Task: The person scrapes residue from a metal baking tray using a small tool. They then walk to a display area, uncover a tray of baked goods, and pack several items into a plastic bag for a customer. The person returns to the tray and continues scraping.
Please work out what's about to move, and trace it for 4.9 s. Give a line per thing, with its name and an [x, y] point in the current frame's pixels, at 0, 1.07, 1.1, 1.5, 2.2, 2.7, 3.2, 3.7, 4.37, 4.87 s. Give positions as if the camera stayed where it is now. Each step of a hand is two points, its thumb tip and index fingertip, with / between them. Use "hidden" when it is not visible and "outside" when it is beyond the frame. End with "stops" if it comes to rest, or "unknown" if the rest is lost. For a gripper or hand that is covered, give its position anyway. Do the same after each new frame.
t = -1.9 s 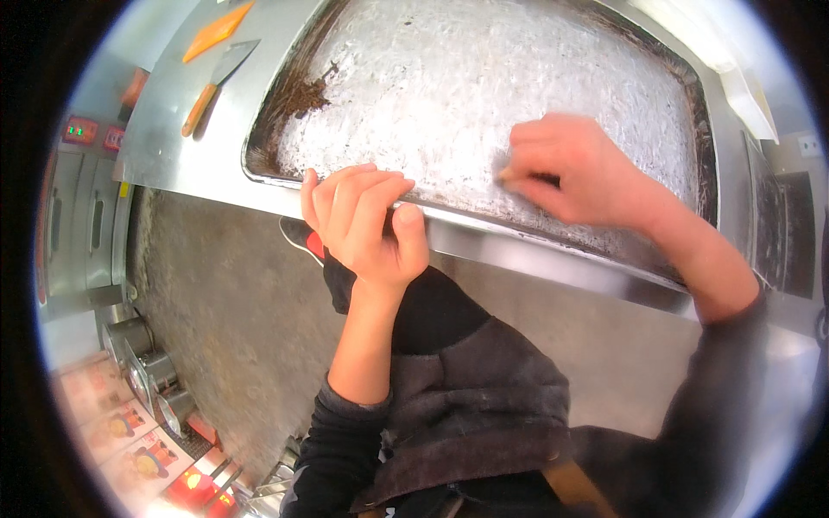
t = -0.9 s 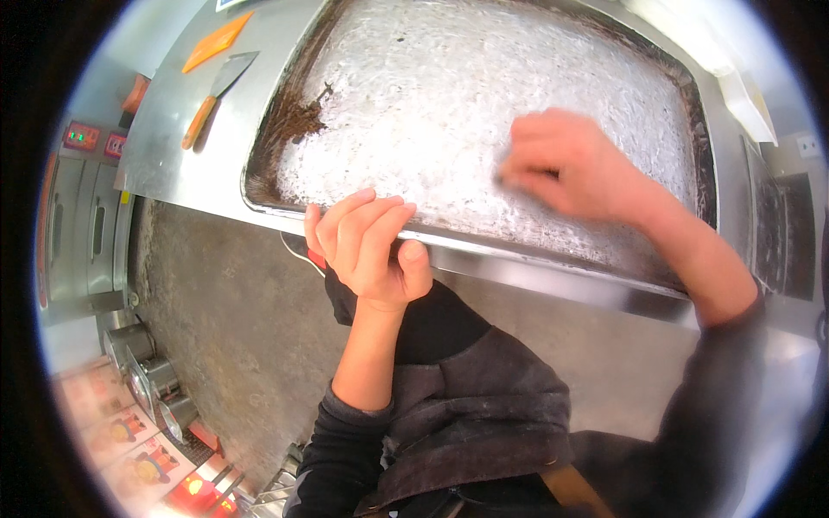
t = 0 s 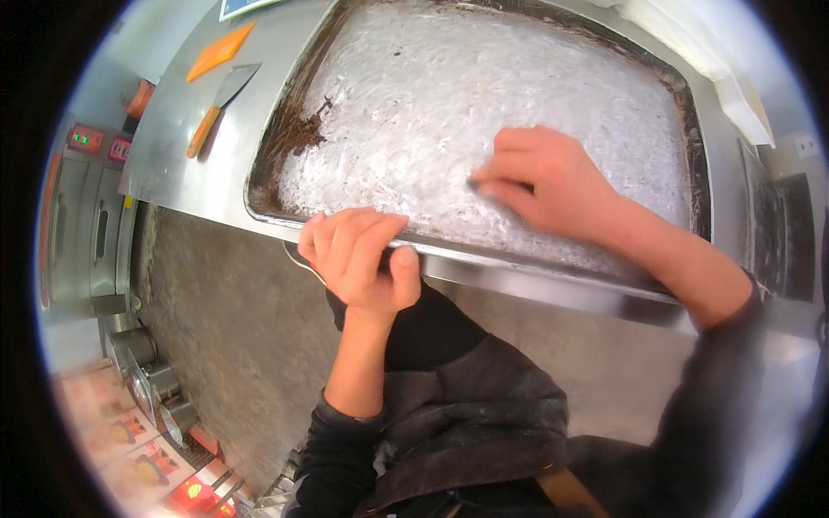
small metal scraper blade: [471, 184] [539, 91] [539, 90] [539, 90] [535, 93] stops
left hand: [407, 238]/[400, 218] [354, 36]/[333, 14] [355, 36]/[333, 14] [347, 38]/[330, 23] [346, 37]/[333, 24] stops
right hand: [499, 188]/[492, 180] [553, 98]/[549, 94] [554, 97]/[550, 93] [555, 95]/[551, 90] [552, 97]/[550, 93] [553, 97]/[552, 95] stops

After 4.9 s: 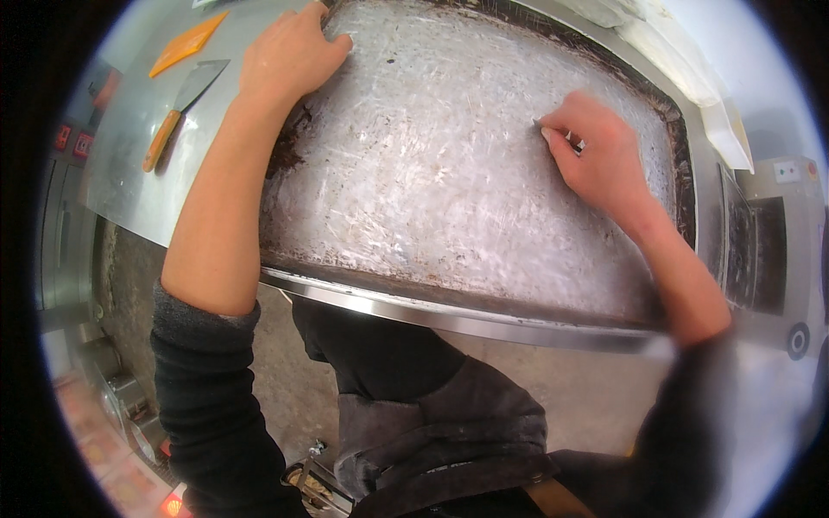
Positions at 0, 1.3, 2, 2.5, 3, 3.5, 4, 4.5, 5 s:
small metal scraper blade: [536, 124] [533, 131] [531, 131] [529, 134] [533, 128] [532, 130] [519, 191] [532, 138] [495, 175]
right hand: [557, 130]/[554, 129] [550, 138]/[550, 137] [550, 137]/[550, 135] [550, 137]/[549, 135] [551, 135]/[551, 133] [551, 135]/[552, 132] [544, 188]/[544, 182] [553, 146]/[553, 140] [521, 178]/[512, 173]

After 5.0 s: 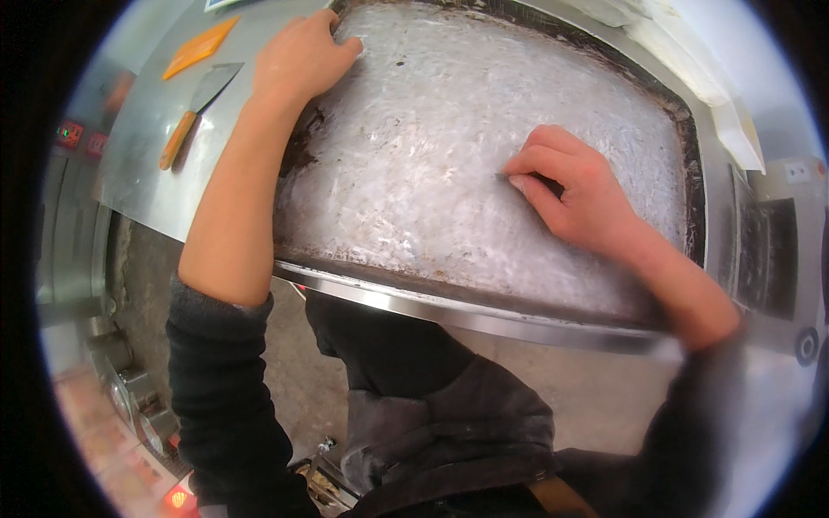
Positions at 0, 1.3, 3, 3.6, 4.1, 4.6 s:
small metal scraper blade: [503, 175] [497, 173] [493, 193] hidden hidden hidden
left hand: [347, 42]/[326, 19] [338, 43]/[327, 35] [341, 44]/[329, 30] [388, 48]/[348, 16] [342, 157]/[308, 109] [285, 283]/[229, 231]
right hand: [528, 177]/[519, 172] [519, 175]/[514, 172] [518, 191]/[514, 189] [577, 120]/[577, 111] unknown

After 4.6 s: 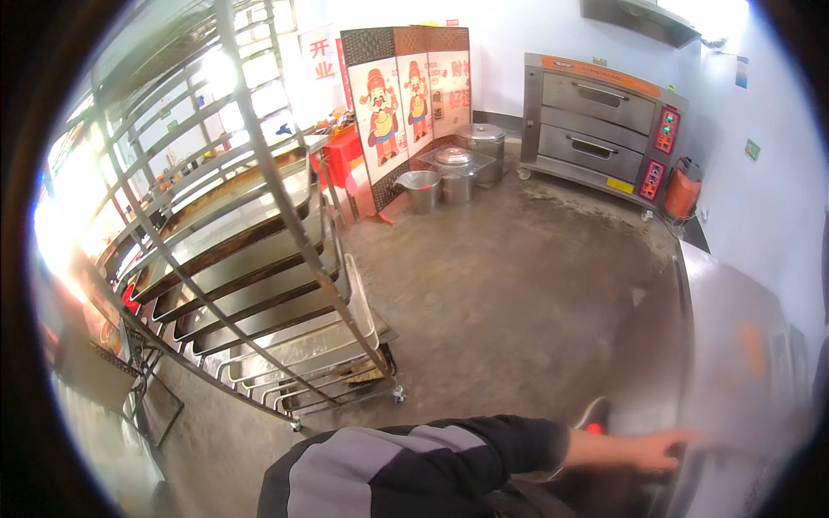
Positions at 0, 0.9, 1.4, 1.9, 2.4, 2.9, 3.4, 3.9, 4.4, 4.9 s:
large beige cover cloth: hidden hidden hidden hidden [194, 224] [194, 224] [194, 224] [194, 224] [190, 230] [201, 201]
white cover cloth: hidden hidden hidden hidden [214, 179] [214, 179] [214, 179] [214, 179] [214, 179] [222, 161]
left hand: [671, 466]/[697, 432] [589, 350]/[621, 370] [467, 389]/[463, 373] outside/[233, 507] [132, 436]/[136, 426] [140, 394]/[141, 400] [146, 289]/[146, 293] [184, 214]/[188, 222] [195, 198]/[195, 207] [211, 168]/[211, 175]

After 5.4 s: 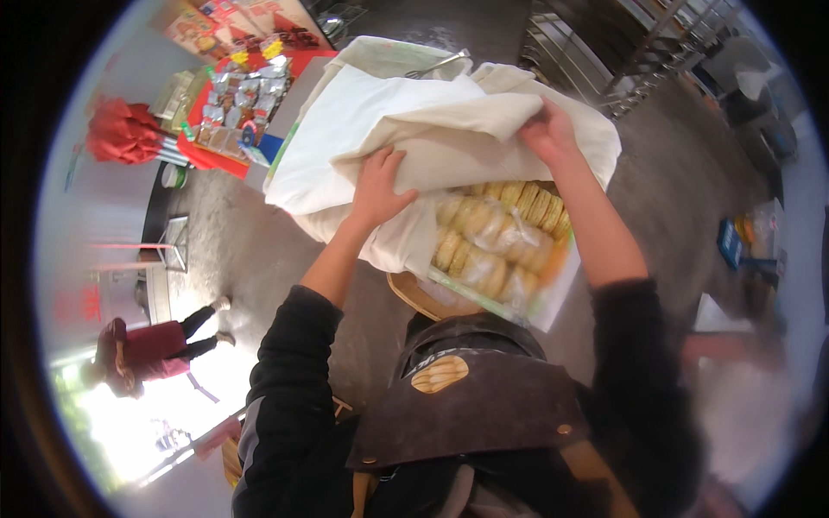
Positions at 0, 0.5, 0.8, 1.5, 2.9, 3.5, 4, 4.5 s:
large beige cover cloth: [466, 145] [477, 124] [472, 123] [476, 134] [458, 123] [447, 124] stops
white cover cloth: [330, 136] [326, 130] [326, 130] [326, 130] [316, 115] [342, 100] stops
beige inner cloth: [402, 240] [402, 240] [402, 240] [402, 240] [334, 212] [303, 236] [317, 154] [330, 151]
left hand: [409, 186]/[402, 153] [408, 167]/[405, 132] [410, 179]/[407, 139] [420, 269]/[417, 253] [339, 159]/[354, 159] [329, 183]/[345, 175] [336, 185]/[333, 166] [337, 152]/[323, 129]
right hand: [540, 93]/[524, 87] [525, 99]/[524, 96] [539, 173]/[542, 165] [550, 269]/[568, 251] [446, 243]/[458, 221] [293, 228]/[296, 220] [334, 112]/[325, 110] [573, 230]/[589, 227]

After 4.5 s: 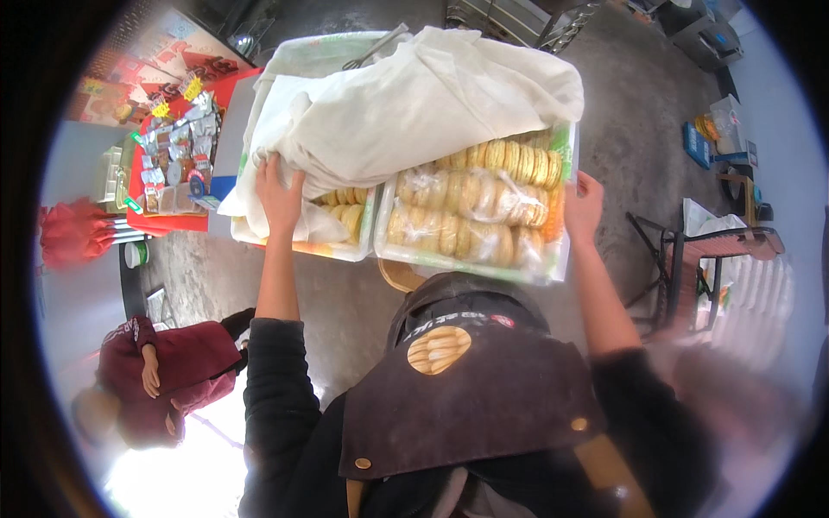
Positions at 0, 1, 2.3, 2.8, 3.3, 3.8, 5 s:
beige inner cloth: [291, 175] [276, 215] stops
metal tongs: [376, 48] [376, 48] [376, 48] [376, 48] [374, 52] [481, 15] [517, 93]
left hand: [300, 174]/[277, 154] [369, 286]/[336, 281] [385, 237]/[356, 245] [352, 240]/[330, 265] [344, 252]/[338, 263] [342, 250]/[340, 260] [466, 265]/[439, 247]
right hand: [567, 181]/[580, 174] [546, 188]/[556, 185] [538, 195]/[546, 178] [554, 120]/[561, 105] [401, 37]/[401, 33] [506, 58]/[523, 62] [506, 272]/[503, 274]

